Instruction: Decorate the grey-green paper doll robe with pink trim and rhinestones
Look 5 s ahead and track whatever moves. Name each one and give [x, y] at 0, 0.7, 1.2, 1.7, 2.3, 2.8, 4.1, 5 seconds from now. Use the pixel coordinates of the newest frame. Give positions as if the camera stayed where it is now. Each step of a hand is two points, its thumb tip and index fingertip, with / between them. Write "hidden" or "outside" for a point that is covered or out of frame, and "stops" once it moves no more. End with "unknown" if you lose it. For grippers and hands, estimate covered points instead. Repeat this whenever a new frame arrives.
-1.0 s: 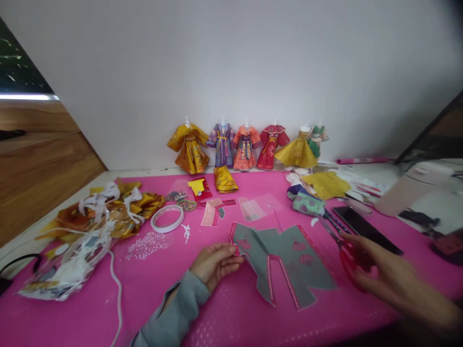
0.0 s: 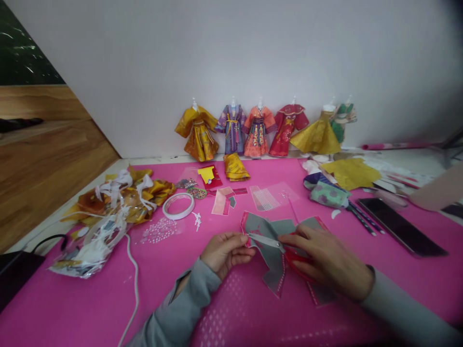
red-handled scissors: [291, 251] [290, 251] [290, 250] [291, 249] [307, 261] [305, 263] [302, 264] [301, 264]
left hand: [251, 237]/[249, 241] [252, 238]/[248, 242] [252, 238]/[248, 242] [252, 239]/[248, 241] [230, 225]/[227, 237] [254, 254]/[258, 253] [251, 257]/[258, 259] [251, 257]/[257, 259]
right hand: [293, 256]/[279, 242] [292, 256]/[278, 242] [291, 255]/[278, 242] [290, 253]/[279, 242] [305, 263]/[293, 252] [309, 267]/[291, 254] [304, 268]/[290, 257] [303, 267]/[290, 257]

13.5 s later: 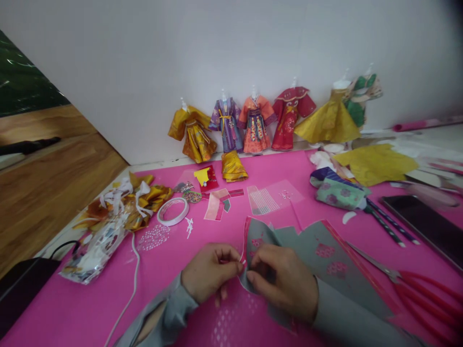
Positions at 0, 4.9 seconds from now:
grey-green paper doll robe with pink trim: [307, 260] [306, 271]
left hand: [247, 268]/[241, 270] [250, 257]/[244, 248]
right hand: [253, 276]/[255, 276] outside

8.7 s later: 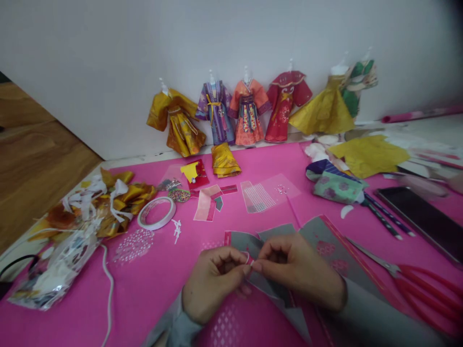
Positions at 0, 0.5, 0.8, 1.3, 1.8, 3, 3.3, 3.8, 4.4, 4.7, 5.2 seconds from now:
grey-green paper doll robe with pink trim: [307, 273] [309, 275] [308, 275] [308, 275] [309, 275] [309, 273] [308, 273] [296, 298] stops
tiny piece of white double-sided tape: hidden hidden hidden hidden hidden [252, 261] [254, 266] [261, 268] [262, 258] [255, 256] [251, 261]
left hand: [259, 268]/[251, 269] [261, 271]/[251, 274] [260, 273]/[251, 277] [260, 272]/[251, 276] [260, 272]/[251, 278] [259, 268]/[252, 273] [258, 270]/[252, 274] [245, 285]/[226, 302] [229, 242]/[233, 243] [248, 259]/[249, 261] [249, 261]/[249, 266]
right hand: [252, 265]/[259, 270] [252, 267]/[261, 272] [252, 269]/[260, 273] [250, 272]/[260, 274] [252, 273]/[260, 274] [260, 269]/[256, 278] [261, 270]/[258, 279] [271, 271]/[267, 276] [270, 260]/[265, 265] [261, 256]/[258, 262] [259, 262]/[256, 270]

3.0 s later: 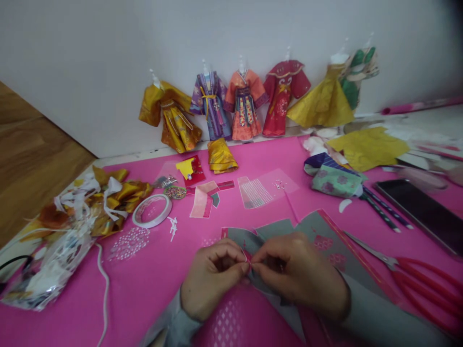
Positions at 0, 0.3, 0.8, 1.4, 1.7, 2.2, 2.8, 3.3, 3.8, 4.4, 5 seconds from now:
grey-green paper doll robe with pink trim: [305, 269] [305, 269] [292, 295] stops
tiny piece of white double-sided tape: [247, 258] [250, 263] [257, 264] [258, 255] [251, 253] [247, 257] [247, 256] [252, 243] [254, 237] hidden hidden
left hand: [255, 265]/[247, 270] [254, 267]/[247, 272] [241, 282]/[222, 299] [224, 239]/[229, 240] [243, 256]/[245, 258] [245, 258]/[245, 263] [245, 258]/[246, 260] [180, 224]/[181, 226] [167, 223]/[162, 227] [174, 217]/[173, 226] [200, 222]/[202, 224]
right hand: [256, 266]/[252, 275] [257, 267]/[255, 276] [268, 267]/[263, 272] [267, 256]/[262, 261] [257, 253]/[254, 259] [255, 259]/[252, 267] [255, 256]/[251, 264] [256, 246]/[251, 253] [258, 241]/[254, 245] [285, 203]/[286, 222] [404, 198]/[381, 218]

